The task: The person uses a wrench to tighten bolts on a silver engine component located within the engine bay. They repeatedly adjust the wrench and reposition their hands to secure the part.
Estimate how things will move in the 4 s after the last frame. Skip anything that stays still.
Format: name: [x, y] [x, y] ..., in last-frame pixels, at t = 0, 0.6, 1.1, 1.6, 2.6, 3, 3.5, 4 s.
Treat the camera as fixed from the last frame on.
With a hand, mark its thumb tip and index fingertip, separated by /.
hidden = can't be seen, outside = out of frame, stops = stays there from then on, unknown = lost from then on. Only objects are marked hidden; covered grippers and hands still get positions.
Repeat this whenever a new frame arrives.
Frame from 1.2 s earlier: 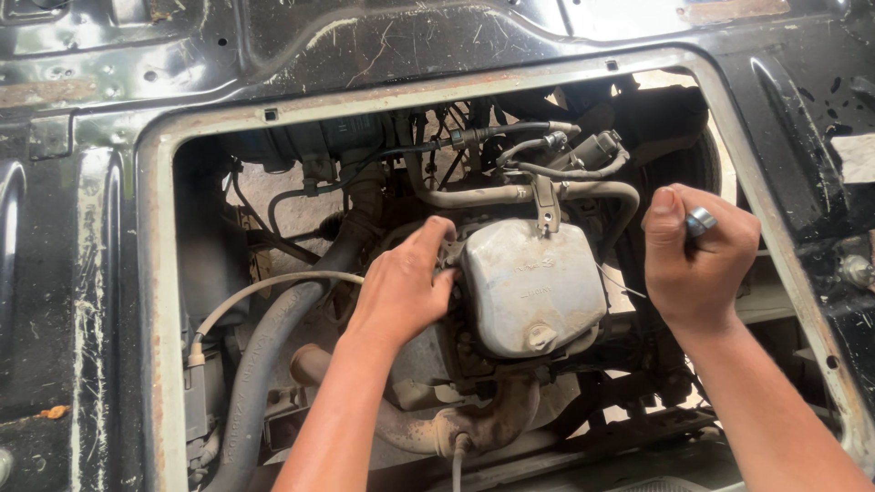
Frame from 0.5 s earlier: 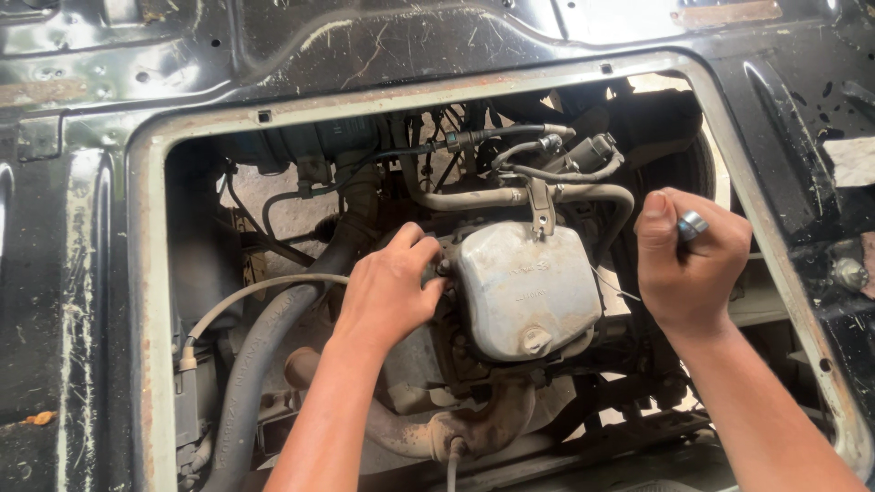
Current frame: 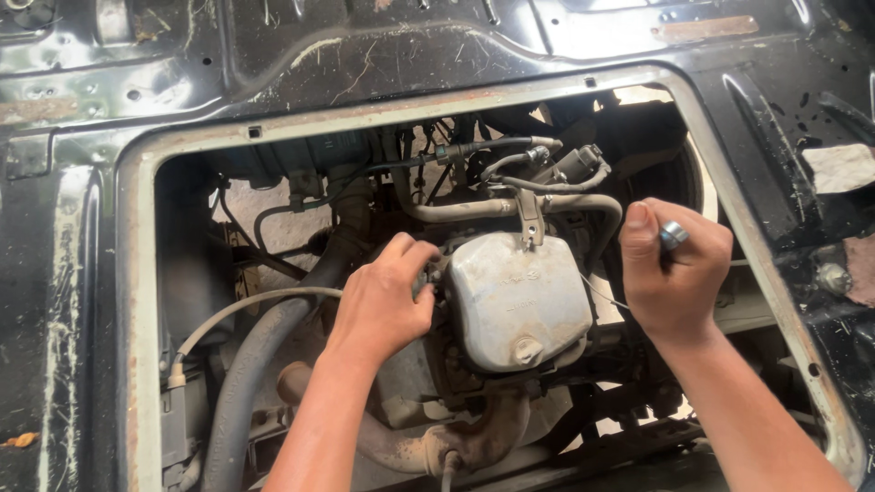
silver socket wrench: [671, 235] [672, 232] [672, 232] [672, 233] [636, 229] [637, 218] [652, 211] [654, 216]
metal bolt: [418, 282] [416, 280] [414, 279] [421, 284] [199, 312] [281, 315] [353, 317] [405, 318]
left hand: [429, 289]/[432, 262] [434, 288]/[425, 267] [422, 282]/[428, 263] [436, 284]/[422, 270] [201, 310]/[199, 295] outside [300, 263]/[351, 273] [408, 313]/[412, 291]
right hand: [634, 207]/[649, 263] [634, 204]/[650, 262] [634, 206]/[653, 265] [634, 206]/[654, 264] [607, 200]/[613, 230] [606, 192]/[616, 239] [624, 184]/[627, 233] [623, 187]/[632, 239]

